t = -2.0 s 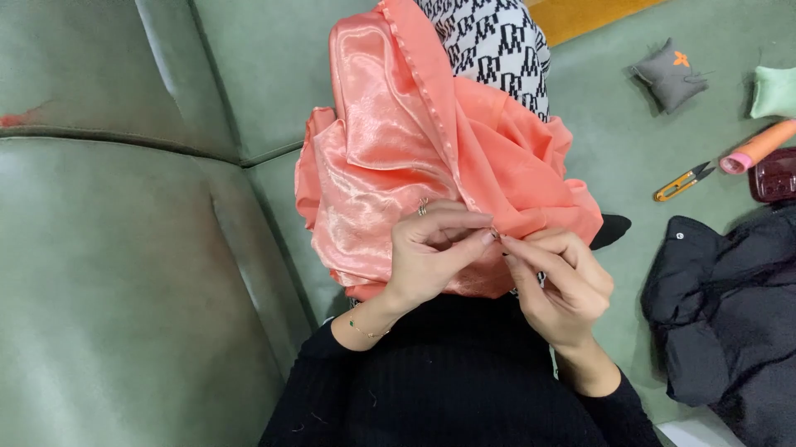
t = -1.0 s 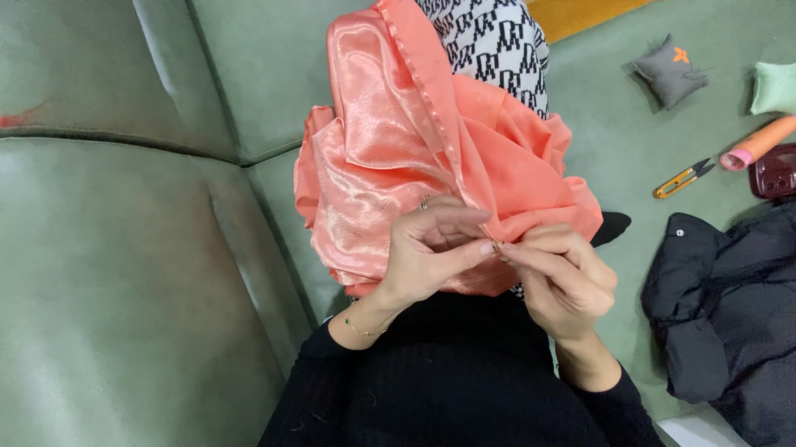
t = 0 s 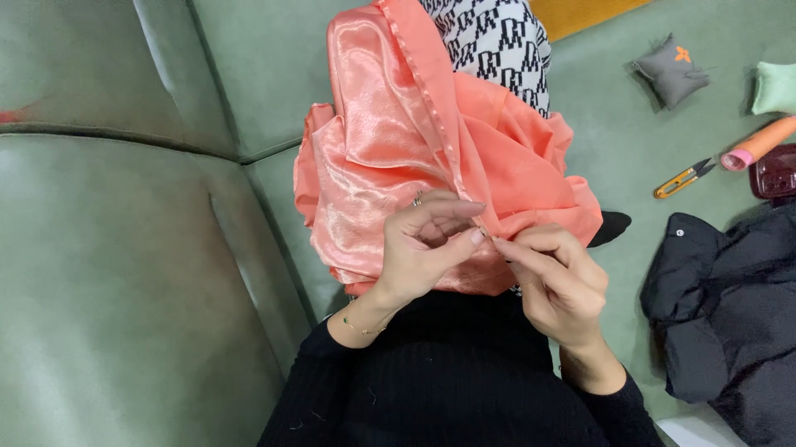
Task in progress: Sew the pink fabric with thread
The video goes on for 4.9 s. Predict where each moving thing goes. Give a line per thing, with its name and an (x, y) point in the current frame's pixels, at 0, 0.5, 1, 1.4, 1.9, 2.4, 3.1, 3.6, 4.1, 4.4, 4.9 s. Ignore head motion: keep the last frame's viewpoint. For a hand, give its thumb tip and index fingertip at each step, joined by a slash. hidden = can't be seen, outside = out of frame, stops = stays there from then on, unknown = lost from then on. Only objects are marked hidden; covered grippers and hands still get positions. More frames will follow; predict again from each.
left hand: (480, 235)/(478, 204) (479, 239)/(477, 212) (483, 246)/(482, 210) (484, 245)/(481, 213) (488, 250)/(484, 205) (483, 236)/(481, 205) (485, 250)/(486, 211) (485, 248)/(484, 213) stops
right hand: (512, 243)/(500, 242) (502, 248)/(498, 245) (513, 252)/(505, 250) (507, 250)/(504, 247) (504, 250)/(504, 249) (512, 247)/(505, 244) (511, 252)/(506, 257) (512, 246)/(505, 251) stops

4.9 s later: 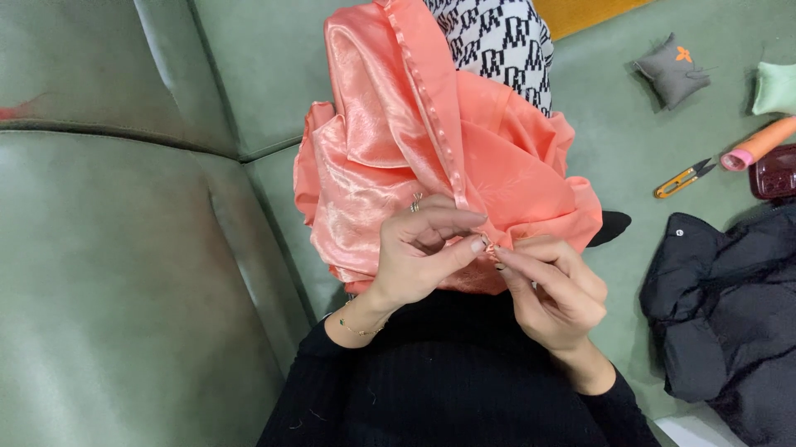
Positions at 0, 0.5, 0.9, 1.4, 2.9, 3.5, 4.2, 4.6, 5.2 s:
sewing needle with thread: (493, 248) (493, 255) (495, 245) (491, 239) (491, 252) (493, 259) (499, 238) (504, 231) (639, 164)
left hand: (481, 245)/(480, 212) (483, 253)/(483, 213) (488, 251)/(483, 204) (475, 235)/(472, 210) (475, 250)/(470, 217) (489, 259)/(488, 220) (494, 237)/(499, 207) (498, 235)/(507, 215) (487, 239)/(482, 251)
right hand: (501, 253)/(501, 251) (508, 251)/(504, 257) (509, 245)/(504, 248) (510, 245)/(504, 246) (513, 246)/(499, 257) (522, 242)/(494, 262) (514, 225)/(520, 230) (505, 223)/(512, 218) (736, 106)/(688, 149)

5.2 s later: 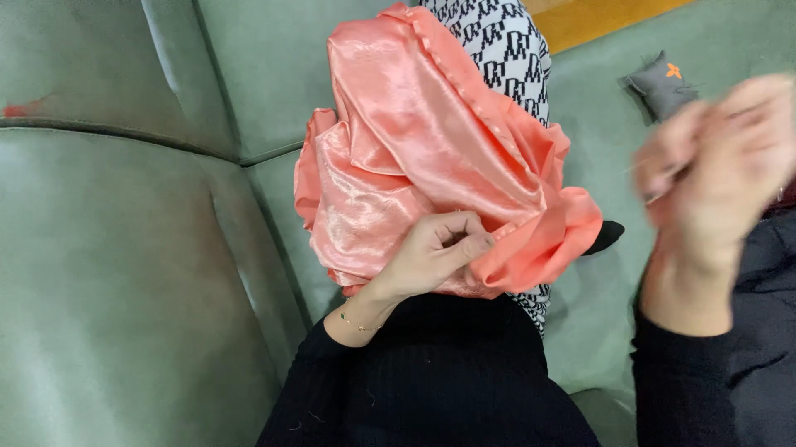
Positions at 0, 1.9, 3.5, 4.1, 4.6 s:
pink satin fabric: (435, 166) (439, 164) (490, 169) (461, 182) (438, 173)
left hand: (488, 240)/(483, 252) (482, 212)/(478, 214) unknown
right hand: (725, 114)/(680, 156) outside/(779, 137) (795, 341)/(775, 343) (629, 263)/(641, 273) (596, 294)/(610, 298)

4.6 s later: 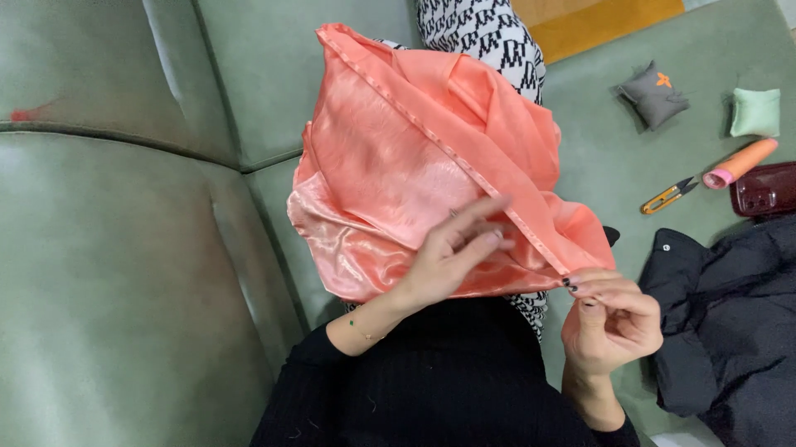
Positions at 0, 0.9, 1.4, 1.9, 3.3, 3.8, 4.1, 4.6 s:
sewing needle with thread: hidden (493, 238) (490, 240) (486, 236) (490, 252) (482, 247) (482, 247) (481, 259)
left hand: (495, 237)/(507, 200) (479, 237)/(474, 203) (482, 240)/(476, 207) (479, 239)/(474, 213) (478, 251)/(473, 209) (472, 243)/(467, 213) (472, 241)/(466, 213) (477, 257)/(479, 217)
right hand: (589, 296)/(603, 299) (510, 243)/(506, 241) (511, 247)/(504, 246) (498, 243)/(490, 238) (503, 251)/(500, 256) (503, 257)/(495, 254) (502, 251)/(494, 252) (504, 259)/(492, 259)

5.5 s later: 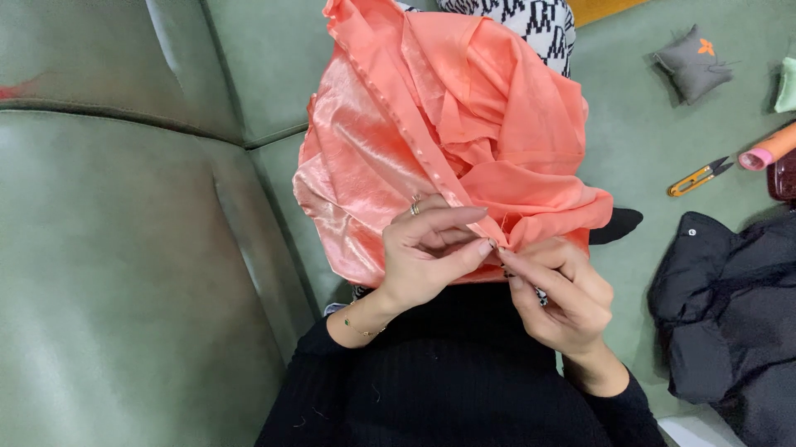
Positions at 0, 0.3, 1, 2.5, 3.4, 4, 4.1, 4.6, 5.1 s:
right hand: (516, 263)/(507, 254) (529, 252)/(510, 253) (508, 263)/(505, 260) (507, 258)/(503, 259) (499, 259)/(499, 262) (512, 240)/(508, 249) stops

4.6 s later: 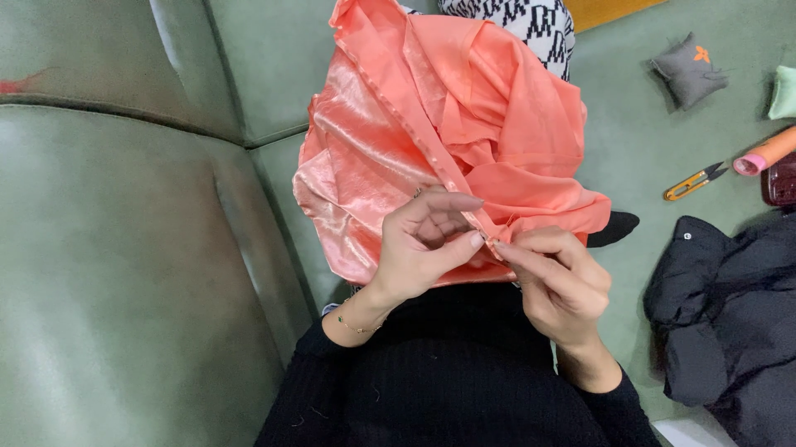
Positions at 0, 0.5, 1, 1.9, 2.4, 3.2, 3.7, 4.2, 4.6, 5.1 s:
sewing needle with thread: (491, 241) (492, 246) (494, 251) (499, 243) (510, 227) (595, 157) (681, 101) (745, 13) (682, 86) hidden
left hand: (480, 240)/(476, 201) (482, 245)/(481, 206) (483, 252)/(481, 207) (494, 249)/(496, 202) (499, 229)/(510, 203) (502, 244)/(514, 226) (495, 264)/(510, 240) (498, 266)/(511, 238) (504, 246)/(507, 239) (503, 223)/(505, 228)
right hand: (510, 243)/(500, 246) (514, 242)/(503, 250) (506, 247)/(502, 252) (517, 224)/(498, 242) (525, 208)/(528, 216) (642, 127)/(636, 139) (761, 12)/(763, 33) outside outside/(795, 137) (548, 293)/(544, 300)

